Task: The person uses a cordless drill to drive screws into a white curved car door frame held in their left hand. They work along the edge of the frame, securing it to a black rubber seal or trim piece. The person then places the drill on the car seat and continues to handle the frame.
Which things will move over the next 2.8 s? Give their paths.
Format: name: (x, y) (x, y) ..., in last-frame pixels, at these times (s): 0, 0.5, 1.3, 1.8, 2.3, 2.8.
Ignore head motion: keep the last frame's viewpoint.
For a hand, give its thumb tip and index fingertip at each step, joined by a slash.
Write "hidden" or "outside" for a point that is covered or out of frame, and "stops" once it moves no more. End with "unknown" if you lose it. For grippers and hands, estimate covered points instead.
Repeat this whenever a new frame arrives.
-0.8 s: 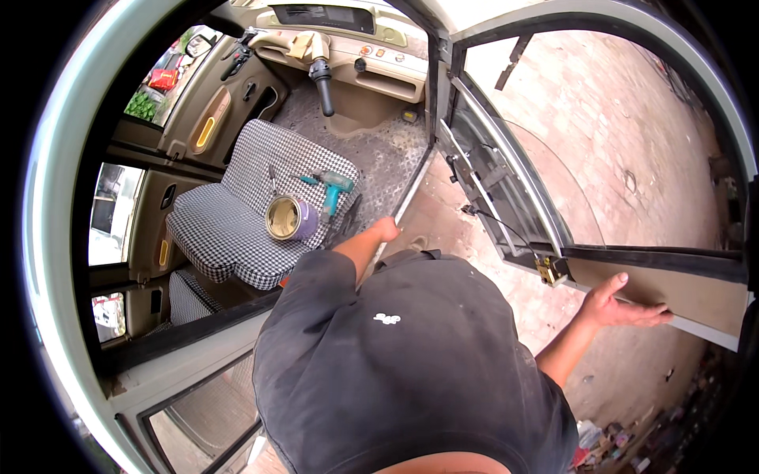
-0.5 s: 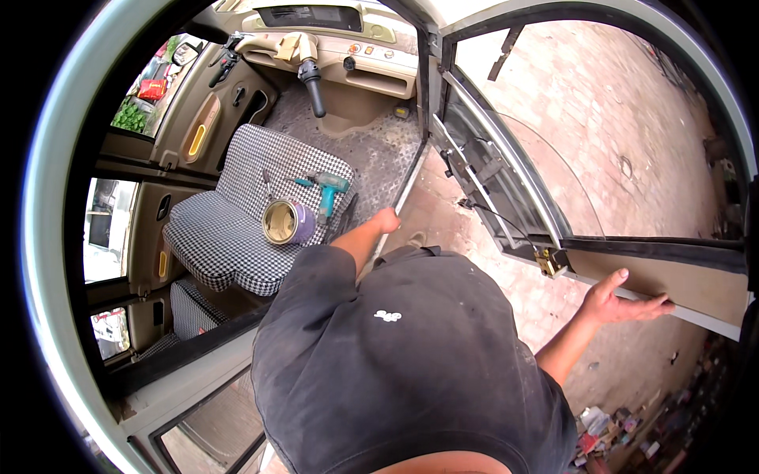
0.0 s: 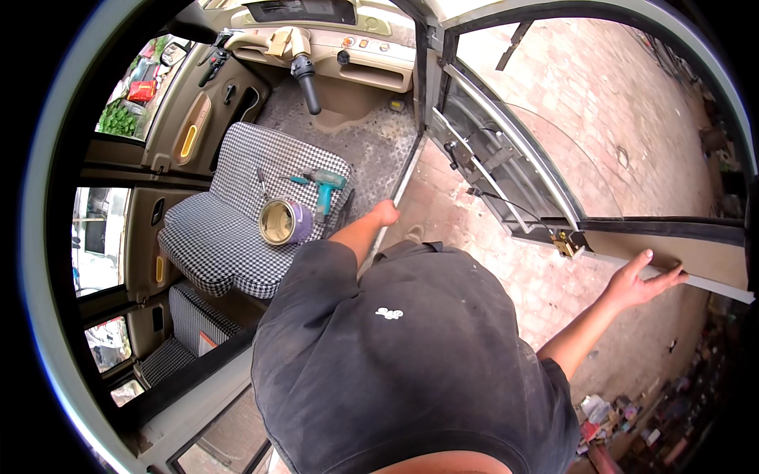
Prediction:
left hand: (397, 214)/(392, 210) (394, 219)/(386, 215) (396, 221)/(390, 217) (399, 221)/(394, 216) (402, 224)/(396, 222) (425, 274)/(419, 271)
right hand: (651, 246)/(684, 262) (652, 248)/(682, 258) (652, 247)/(681, 257) (632, 240)/(668, 262) (625, 237)/(664, 255) (603, 246)/(638, 240)

